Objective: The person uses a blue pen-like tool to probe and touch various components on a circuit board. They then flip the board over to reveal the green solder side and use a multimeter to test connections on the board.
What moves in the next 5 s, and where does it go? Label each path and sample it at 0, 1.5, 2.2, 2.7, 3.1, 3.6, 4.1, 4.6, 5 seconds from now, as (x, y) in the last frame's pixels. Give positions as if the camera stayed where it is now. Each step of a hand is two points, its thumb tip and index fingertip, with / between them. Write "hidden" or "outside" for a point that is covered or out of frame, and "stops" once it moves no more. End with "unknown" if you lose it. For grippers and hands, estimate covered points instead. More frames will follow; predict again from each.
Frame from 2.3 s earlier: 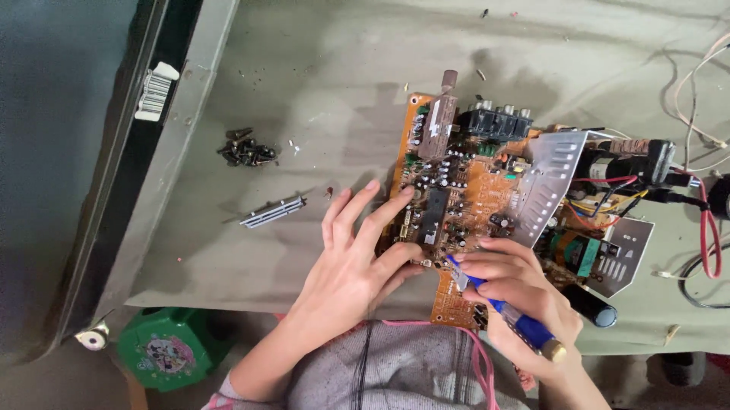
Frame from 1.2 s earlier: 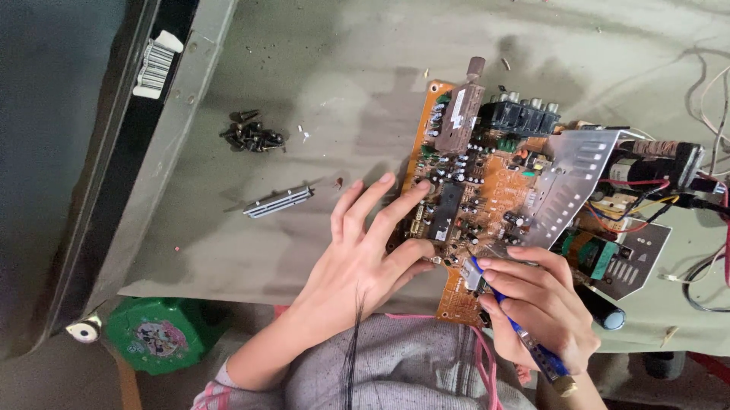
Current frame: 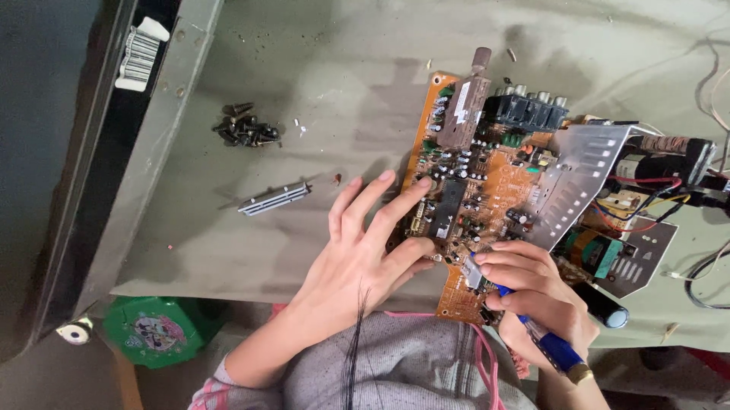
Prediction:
blue pen-like tester screwdriver: (529, 323) (533, 327) (524, 319) (548, 324) (564, 340) (533, 336) stops
left hand: (430, 257)/(422, 248) (429, 254)/(419, 250) (427, 252)/(416, 250) (428, 256)/(419, 249) (448, 275)/(440, 250) (477, 235)/(482, 230) (473, 228)/(478, 232) stops
right hand: (493, 286)/(485, 312) (489, 301)/(500, 306) (488, 295)/(481, 299) (501, 304)/(500, 305) (523, 306)/(550, 323) (492, 293)/(527, 317) (483, 286)/(532, 305) (493, 285)/(511, 305) (497, 281)/(510, 276)

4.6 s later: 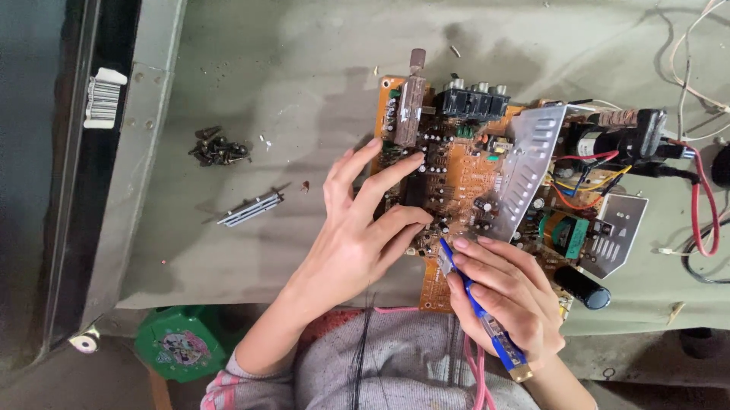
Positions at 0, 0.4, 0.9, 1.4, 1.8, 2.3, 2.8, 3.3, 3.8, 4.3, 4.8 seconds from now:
blue pen-like tester screwdriver: (484, 314) (486, 313) (485, 308) (486, 305) (488, 304) (489, 307) (491, 307) (495, 312) (510, 311) (528, 275) (518, 269)
left hand: (422, 221)/(424, 221) (421, 218)/(426, 221) (424, 218)/(426, 220) (419, 217)/(422, 218) (410, 216)/(414, 217) (409, 216)/(413, 217) (409, 218)/(415, 219) (426, 222)/(425, 218) (446, 234)/(446, 217) (451, 227)/(441, 211) (445, 228)/(438, 215)
right hand: (446, 271)/(464, 288) (451, 266)/(463, 260) (446, 267)/(464, 282) (451, 264)/(460, 259) (455, 268)/(467, 268) (458, 273)/(477, 284) (461, 277)/(478, 286) (462, 274)/(464, 260) (480, 276)/(506, 287) (488, 252)/(513, 261) (478, 248)/(502, 259)

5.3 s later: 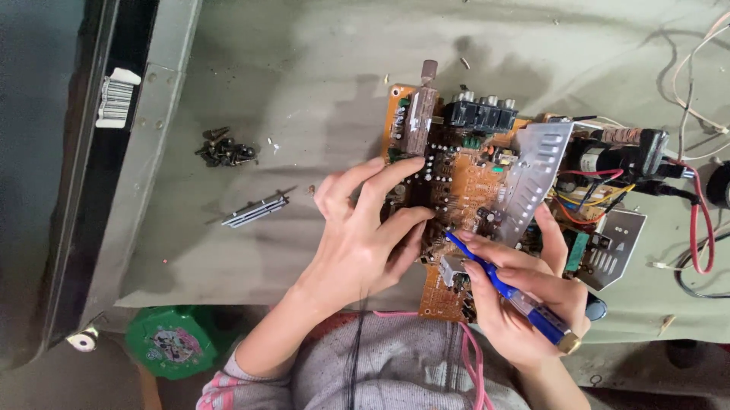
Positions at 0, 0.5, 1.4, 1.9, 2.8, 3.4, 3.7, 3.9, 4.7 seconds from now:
blue pen-like tester screwdriver: (508, 290) (511, 286) (507, 288) (507, 283) (527, 323) (535, 332) (548, 339) (549, 341) (542, 330)
left hand: (415, 220)/(424, 219) (422, 226)/(428, 227) (413, 226)/(419, 225) (413, 220)/(430, 212) (474, 227)/(466, 234) (476, 228)/(475, 226) (470, 226)/(471, 232) (473, 230)/(472, 233) (483, 199)/(489, 200)
right hand: (473, 260)/(508, 281) (480, 256)/(517, 273) (476, 259)/(498, 280) (476, 251)/(498, 272) (512, 306)/(509, 302) (527, 329)/(521, 308) (544, 328)/(530, 317) (546, 330)/(532, 320) (542, 336)/(524, 304)

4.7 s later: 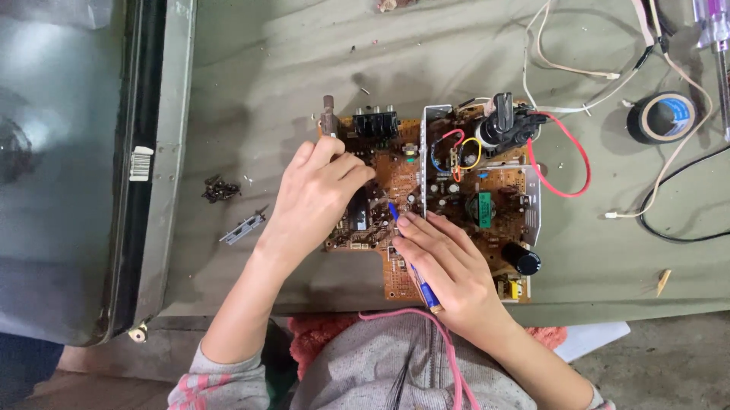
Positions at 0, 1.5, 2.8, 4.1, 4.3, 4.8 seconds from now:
blue pen-like tester screwdriver: (412, 259) (428, 267) (469, 302) (476, 303) stops
left hand: (361, 172)/(366, 172) (398, 153)/(394, 161) (453, 292)/(437, 231) (451, 281)/(437, 231) stops
right hand: (410, 263)/(395, 241) (422, 271)/(406, 248) (451, 293)/(455, 276) (455, 287)/(459, 276) stops

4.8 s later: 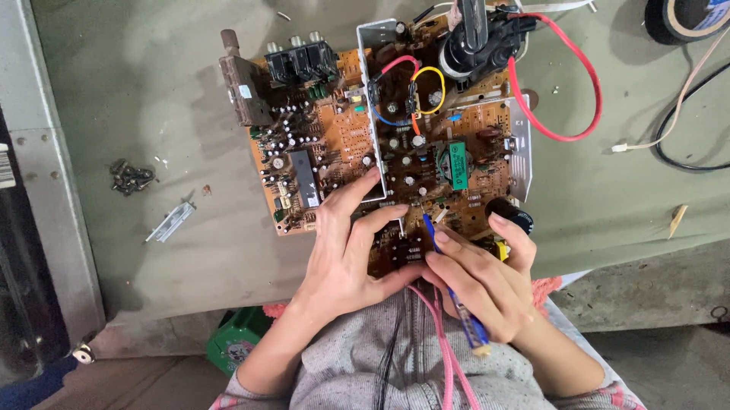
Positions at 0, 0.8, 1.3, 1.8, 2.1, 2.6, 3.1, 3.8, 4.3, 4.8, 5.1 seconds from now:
blue pen-like tester screwdriver: (454, 288) (440, 284) (487, 271) (461, 224) (458, 223) (461, 226) (470, 233) (465, 231) (463, 231) (473, 234) (472, 234)
left hand: (423, 261)/(399, 208) (391, 241)/(391, 200) (419, 302)/(382, 200) (410, 293)/(384, 201) (414, 282)/(384, 200) stops
right hand: (427, 273)/(431, 258) (415, 265)/(420, 255) (443, 254)/(445, 245) (426, 209)/(464, 209) (426, 206)/(458, 209) (429, 214)/(456, 213) (435, 221)/(469, 219) (424, 220)/(462, 219) (424, 220)/(462, 217) (436, 217)/(478, 219) (436, 220)/(475, 218)

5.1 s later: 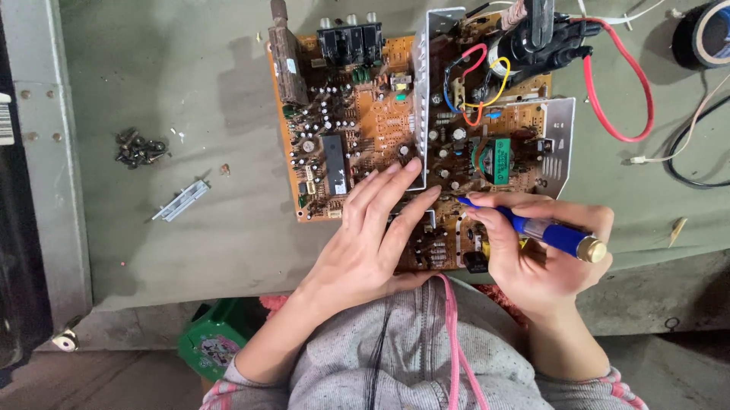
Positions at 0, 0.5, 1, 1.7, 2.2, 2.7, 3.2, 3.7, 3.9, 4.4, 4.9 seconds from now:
blue pen-like tester screwdriver: (526, 225) (522, 225) (531, 226) (522, 226) (526, 229) (528, 233) (519, 234) (528, 243) (526, 242) (521, 246) (486, 301)
left hand: (445, 271)/(431, 191) (443, 266)/(430, 189) (445, 263)/(432, 186) (446, 253)/(432, 180) (443, 259)/(430, 182) (443, 250)/(430, 182) (444, 263)/(431, 185) (444, 268)/(430, 188) (444, 263)/(430, 187) (446, 273)/(429, 190) (439, 222)/(442, 193)
right hand: (486, 211)/(530, 210) (475, 215)/(524, 211) (489, 215)/(517, 215) (490, 228)/(504, 221) (500, 234)/(509, 219) (499, 231)/(513, 224) (486, 229)/(504, 223) (502, 225)/(515, 234) (492, 239)/(511, 233) (490, 239)/(509, 237) (462, 293)/(472, 255)

